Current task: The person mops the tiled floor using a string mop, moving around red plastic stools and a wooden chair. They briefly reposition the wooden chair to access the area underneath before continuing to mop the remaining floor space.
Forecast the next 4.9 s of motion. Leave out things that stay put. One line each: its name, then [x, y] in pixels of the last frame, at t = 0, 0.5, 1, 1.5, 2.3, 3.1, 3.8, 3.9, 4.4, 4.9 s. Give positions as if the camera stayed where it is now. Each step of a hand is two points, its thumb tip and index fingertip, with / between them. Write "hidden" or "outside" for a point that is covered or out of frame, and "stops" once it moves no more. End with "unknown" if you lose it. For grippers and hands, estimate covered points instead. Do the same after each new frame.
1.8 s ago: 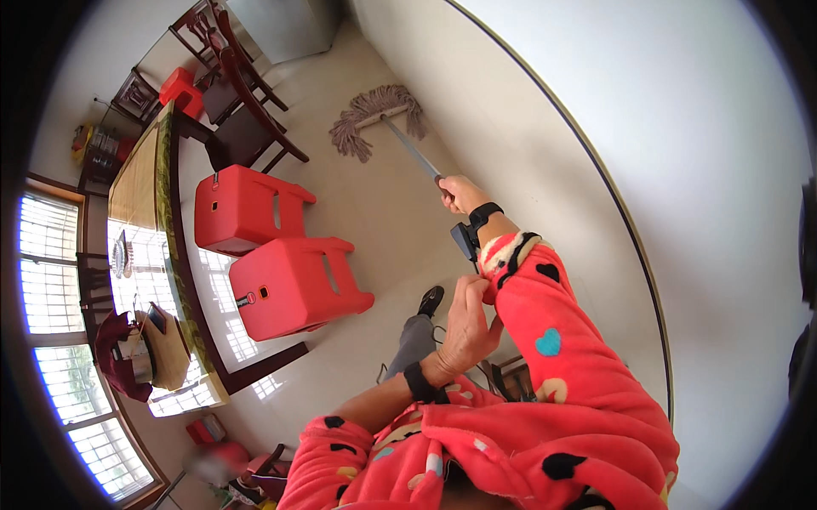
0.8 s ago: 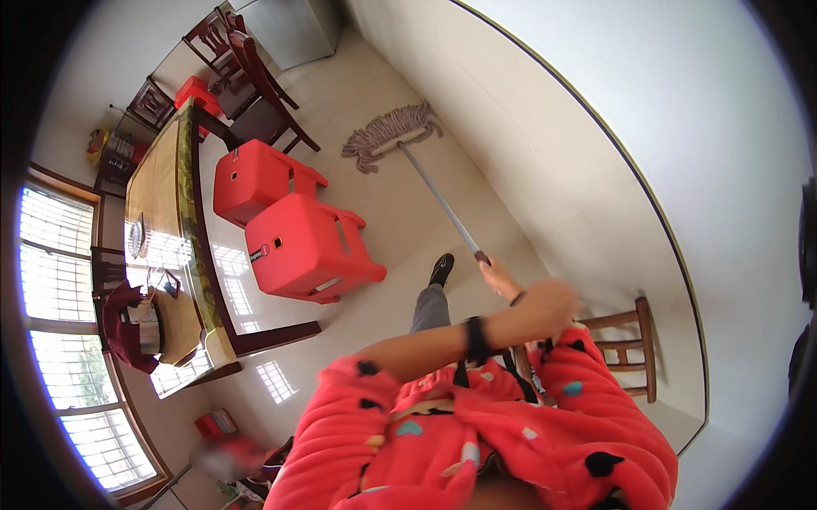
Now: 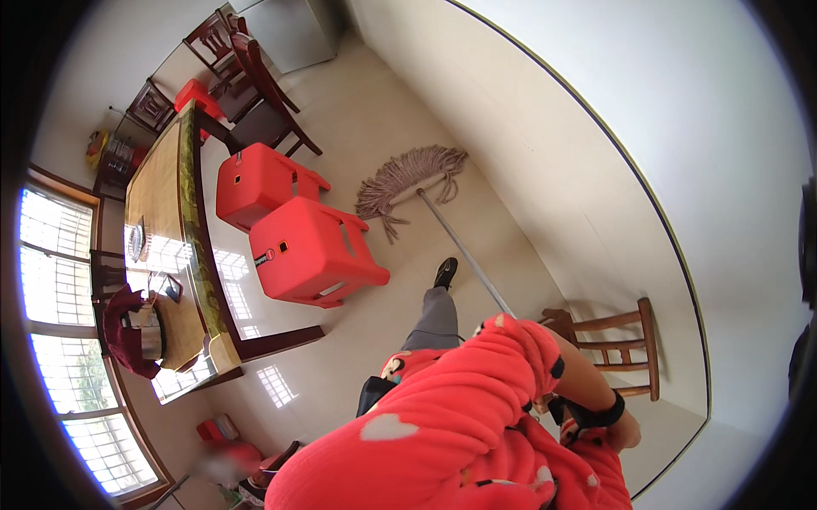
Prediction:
string mop with metal handle: [417, 190] [366, 110] [365, 116] [414, 221] [404, 147] [412, 159] [467, 289] [462, 284] [415, 182] [409, 114]
left hand: [604, 450]/[606, 444] [535, 245]/[547, 233] [519, 258]/[526, 244] [507, 321]/[505, 331] [471, 246]/[469, 249] [495, 281]/[490, 285] [567, 434]/[550, 443] [560, 434]/[543, 442] [489, 322]/[483, 326] [462, 193]/[462, 201]
right hand: [540, 368]/[538, 371] [456, 206]/[461, 216] [445, 221]/[449, 228] [542, 392]/[539, 382] [500, 288]/[498, 276] [511, 319]/[510, 302] [577, 481]/[580, 467] [569, 482]/[571, 468] [514, 356]/[514, 345] [473, 207]/[469, 203]

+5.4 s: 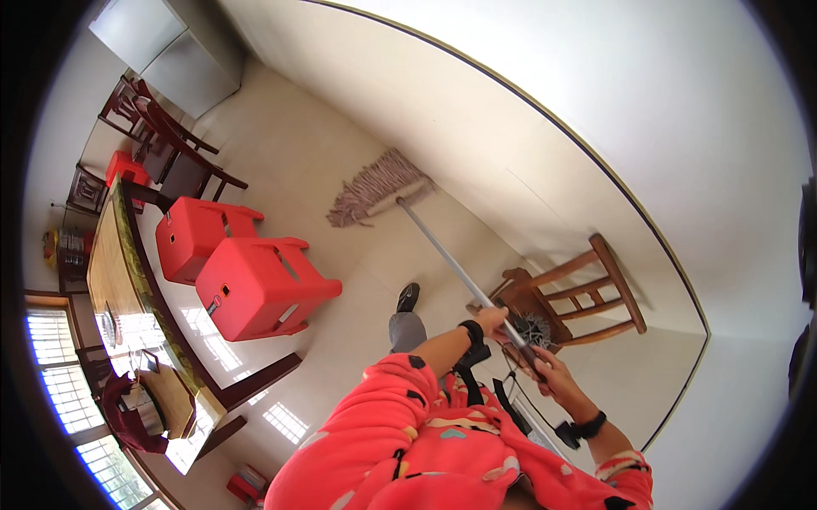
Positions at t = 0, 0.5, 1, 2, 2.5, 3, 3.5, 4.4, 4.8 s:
string mop with metal handle: [396, 198] [463, 276] [387, 190] [403, 228] [452, 270] [366, 205] [296, 141] [502, 286] [511, 292]
left hand: [507, 309]/[505, 318] [567, 382]/[565, 385] [493, 285]/[494, 293] [516, 349]/[510, 357] [557, 367]/[554, 370] [489, 281]/[490, 288] [359, 207]/[363, 216] [527, 286]/[527, 292] [430, 280]/[430, 288]
right hand: [537, 361]/[532, 350] [605, 453]/[606, 436] [542, 349]/[541, 332] [541, 398]/[540, 379] [594, 444]/[602, 415] [545, 333]/[540, 300] [361, 219]/[361, 210] [649, 357]/[627, 350] [620, 318]/[625, 313]

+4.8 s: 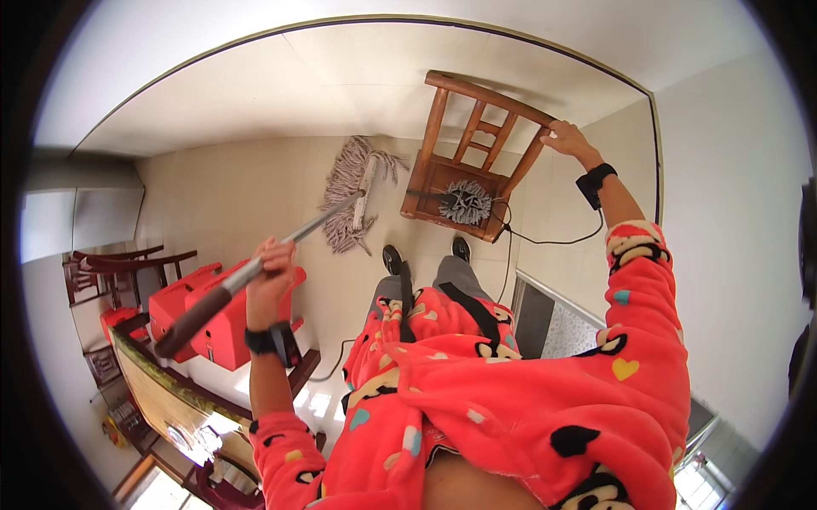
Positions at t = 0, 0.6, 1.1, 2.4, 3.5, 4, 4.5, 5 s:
string mop with metal handle: [360, 194] [323, 239] [331, 351] [467, 480] [495, 493] outside [665, 460] [642, 423]
small brown wooden chair: [472, 163] [465, 172] [459, 168] [438, 153] [486, 199] stops
left hand: [270, 239]/[272, 246] [285, 369]/[306, 360] [293, 441]/[305, 428] outside/[466, 507] [507, 498]/[514, 495] [589, 458]/[590, 455] [658, 416]/[656, 416] [605, 423]/[601, 422]
right hand: [543, 141]/[550, 132] [524, 130]/[532, 126] [513, 135]/[517, 133] [563, 156]/[570, 157] [666, 357]/[656, 344] outside [693, 492]/[692, 485] [625, 498]/[627, 487]

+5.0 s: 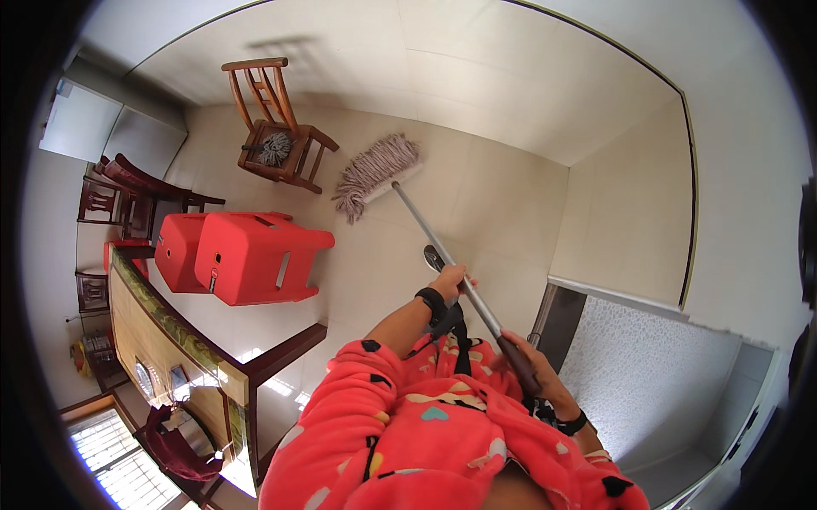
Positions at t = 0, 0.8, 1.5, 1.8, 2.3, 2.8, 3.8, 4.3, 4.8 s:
string mop with metal handle: [393, 184] [360, 156] [371, 145] [452, 190] [444, 170] [389, 114] [449, 182] [374, 119] [405, 176]
left hand: [466, 267]/[466, 270] [459, 258]/[459, 260] [466, 220]/[468, 224] [552, 272]/[552, 273] [544, 282]/[544, 284] [459, 212]/[460, 215] [543, 276]/[544, 281] [454, 200]/[457, 204] [507, 260]/[509, 263]
right hand: [512, 361]/[507, 336] [490, 325]/[489, 313] [524, 268]/[515, 263] [626, 334]/[618, 322] [611, 328]/[605, 318] [515, 248]/[509, 244] [611, 338]/[604, 326] [503, 234]/[497, 229] [565, 311]/[559, 301]

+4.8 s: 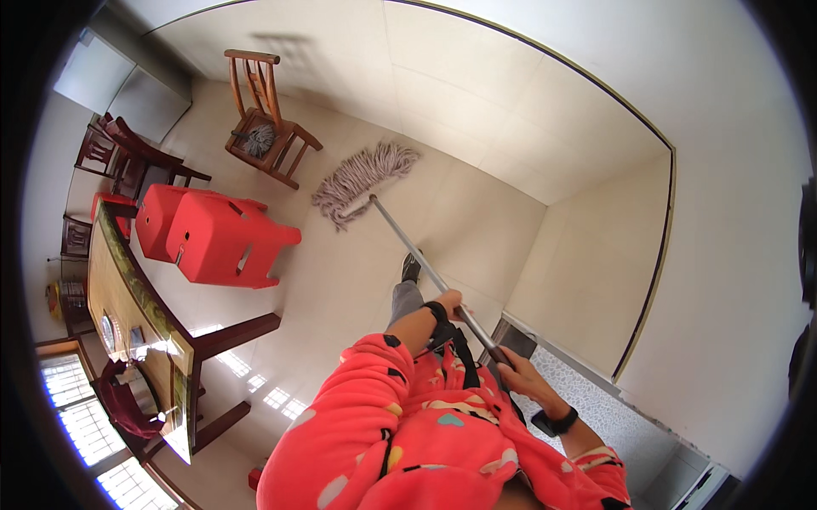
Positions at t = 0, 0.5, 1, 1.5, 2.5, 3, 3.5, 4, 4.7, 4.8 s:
string mop with metal handle: [371, 195] [404, 255] [331, 188] [337, 193] [360, 176] [343, 141] [410, 227] [417, 221] [366, 135] [375, 145]
left hand: [463, 296]/[464, 299] [515, 358]/[514, 365] [430, 273]/[433, 277] [424, 280]/[425, 281] [451, 284]/[451, 287] [412, 223]/[414, 230] [499, 343]/[500, 346] [505, 346]/[505, 350] [425, 234]/[425, 240] [435, 248]/[437, 253]
right hand: [501, 366]/[498, 353] [559, 429]/[560, 410] [471, 327]/[469, 311] [467, 338]/[465, 320] [488, 342]/[488, 328] [445, 274]/[443, 265] [540, 412]/[538, 395] [540, 418]/[538, 404] [461, 289]/[460, 279] [474, 307]/[472, 297]

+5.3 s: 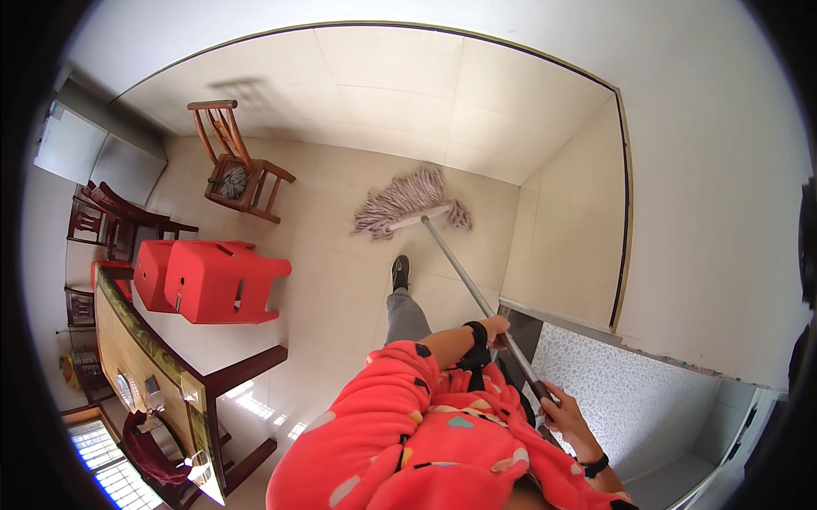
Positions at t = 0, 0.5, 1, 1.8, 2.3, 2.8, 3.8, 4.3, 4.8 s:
string mop with metal handle: [423, 217] [411, 196] [349, 148] [429, 236] [377, 186] [309, 153] [373, 263] [298, 219] [335, 271]
left hand: [510, 328]/[509, 331] [505, 311]/[504, 315] [424, 239]/[424, 244] [522, 351]/[520, 357] [480, 288]/[482, 294] [375, 228]/[378, 233] [508, 335]/[508, 341] [398, 284]/[400, 289] [450, 351]/[441, 347]
right hand: [544, 401]/[542, 386] [538, 378]/[540, 360] [455, 284]/[457, 270] [556, 425]/[559, 403] [522, 345]/[523, 327] [399, 256]/[401, 248] [561, 399]/[559, 376] [426, 336]/[426, 318] [488, 407]/[486, 383]

